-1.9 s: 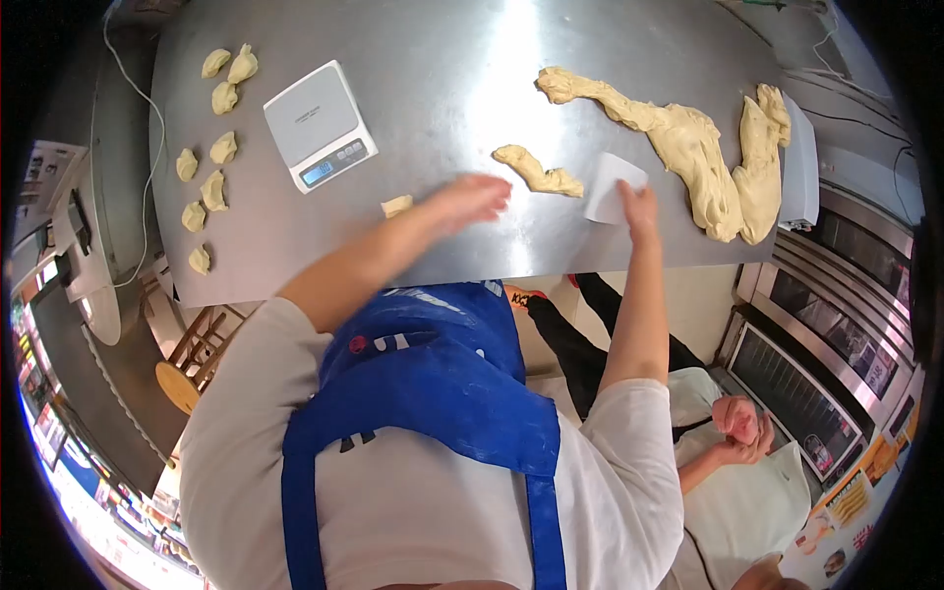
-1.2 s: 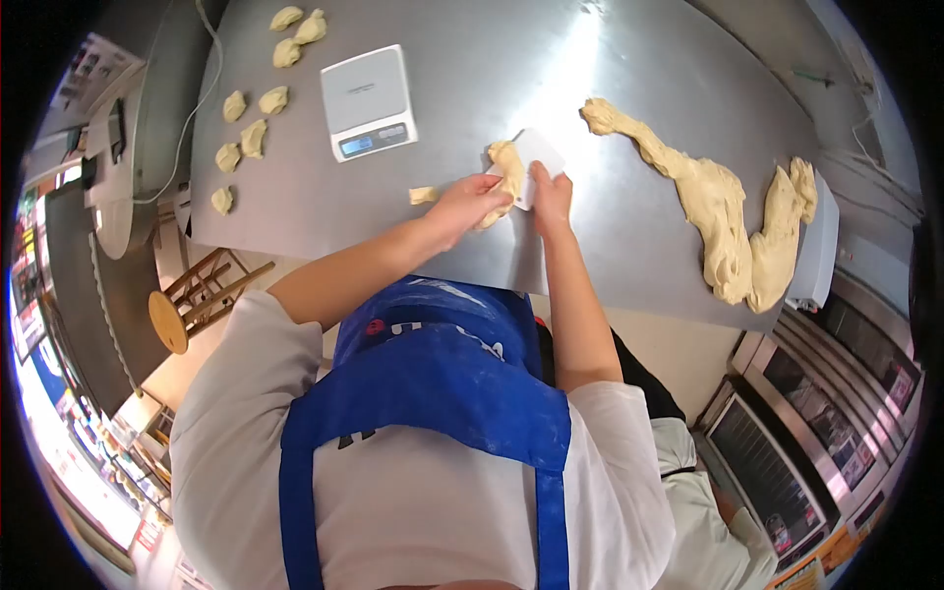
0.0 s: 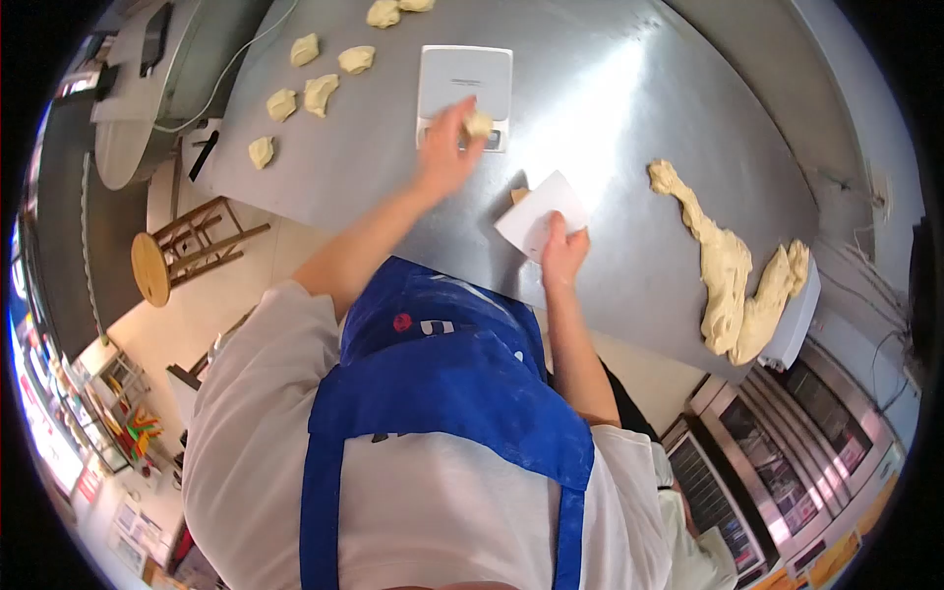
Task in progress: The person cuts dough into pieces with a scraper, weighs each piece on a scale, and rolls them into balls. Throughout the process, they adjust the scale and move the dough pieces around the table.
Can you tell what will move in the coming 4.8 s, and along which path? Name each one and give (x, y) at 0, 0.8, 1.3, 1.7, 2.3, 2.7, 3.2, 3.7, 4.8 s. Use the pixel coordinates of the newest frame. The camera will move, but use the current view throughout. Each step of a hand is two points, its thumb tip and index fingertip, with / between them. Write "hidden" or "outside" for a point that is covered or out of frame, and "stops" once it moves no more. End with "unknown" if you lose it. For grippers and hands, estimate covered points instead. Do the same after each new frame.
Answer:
white plastic dough scraper: (540, 215) (572, 246) (506, 195) (552, 241) (541, 251) (506, 248) (488, 250) (500, 236) (522, 237)
short dough strip: (519, 195) (523, 208) (525, 210) (525, 210) (522, 220) (521, 224) (520, 226) hidden (479, 134)
small dough portion: (476, 125) (461, 88) (461, 88) (461, 88) (461, 88) (461, 88) (461, 88) (466, 84) (351, 128)
left hand: (482, 142)/(470, 102) (494, 204)/(501, 183) (490, 210)/(492, 197) (467, 90)/(465, 64) (506, 217)/(518, 195) (484, 232)/(488, 215) (473, 225)/(472, 217) (470, 108)/(478, 90) (477, 141)/(469, 114)
right hand: (555, 213)/(556, 207) (575, 238)/(576, 237) (508, 207)/(516, 209) (566, 237)/(565, 232) (560, 243)/(562, 238) (520, 241)/(531, 232) (497, 239)/(508, 236) (512, 230)/(518, 222) (537, 238)/(539, 228)

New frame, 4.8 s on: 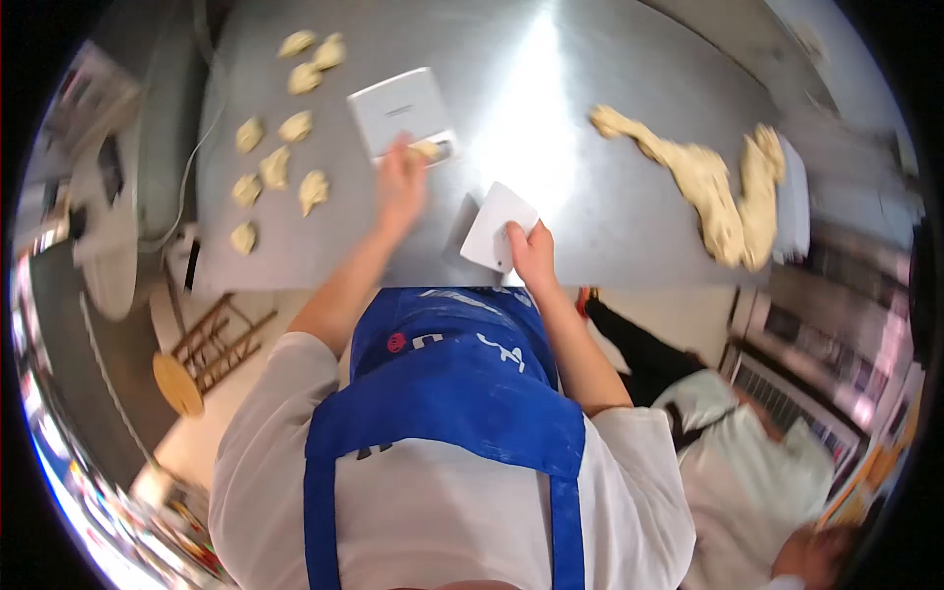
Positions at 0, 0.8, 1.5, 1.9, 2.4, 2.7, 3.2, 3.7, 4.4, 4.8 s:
white plastic dough scraper: (499, 226) (701, 150) (669, 143) (702, 180) (685, 170) (726, 209) (699, 211) (707, 228) (716, 248) (707, 246)
short dough strip: (425, 150) (408, 125) stops
long dough strip: (652, 145) (652, 145) (646, 136) (654, 168) (647, 167) (652, 219) (656, 223) (649, 249) (651, 262) (658, 267)
left hand: (425, 156)/(410, 136) (666, 211)/(655, 196) (669, 167)/(679, 158) (687, 194)/(696, 169) (679, 192)/(682, 185) (679, 224)/(684, 203) (696, 230)/(697, 222) (696, 244)/(696, 236) (705, 268)/(705, 250) (706, 269)/(706, 261)
right hand: (512, 221)/(511, 212) (707, 154)/(709, 152) (673, 146)/(675, 147) (709, 183)/(712, 183) (689, 175)/(691, 177) (720, 190)/(718, 187) (698, 215)/(697, 212) (711, 230)/(708, 225) (727, 251)/(725, 248) (712, 247)/(714, 243)

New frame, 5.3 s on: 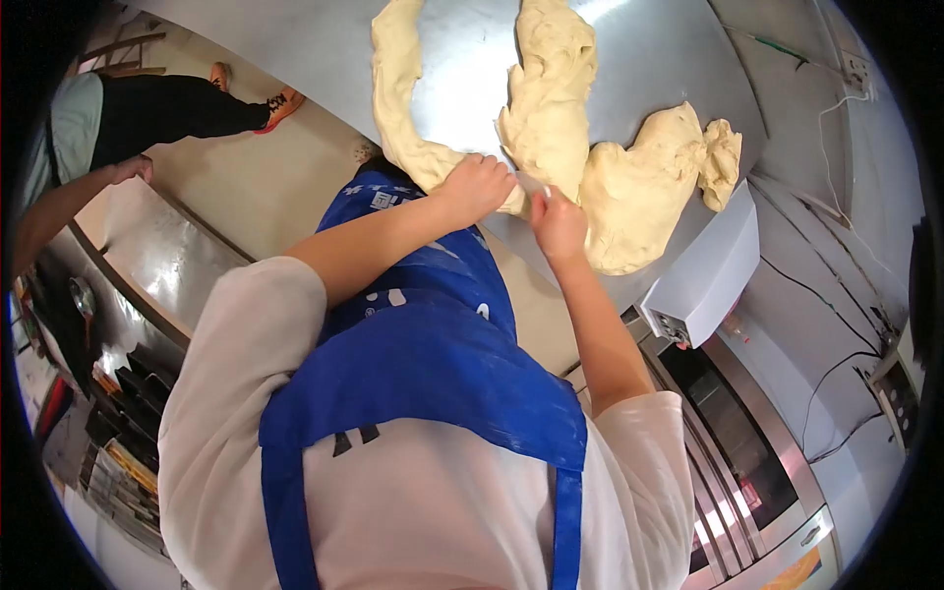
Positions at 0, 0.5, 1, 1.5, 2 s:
white plastic dough scraper: (528, 183) (483, 197) (435, 124) outside hidden
long dough strip: (398, 133) (392, 111) (349, 66) (298, 40) (298, 40)
left hand: (485, 193)/(498, 176) (350, 108)/(374, 85) outside outside (180, 112)/(182, 105)
right hand: (533, 192)/(543, 194) (493, 185)/(494, 185) (456, 112)/(462, 116) outside outside

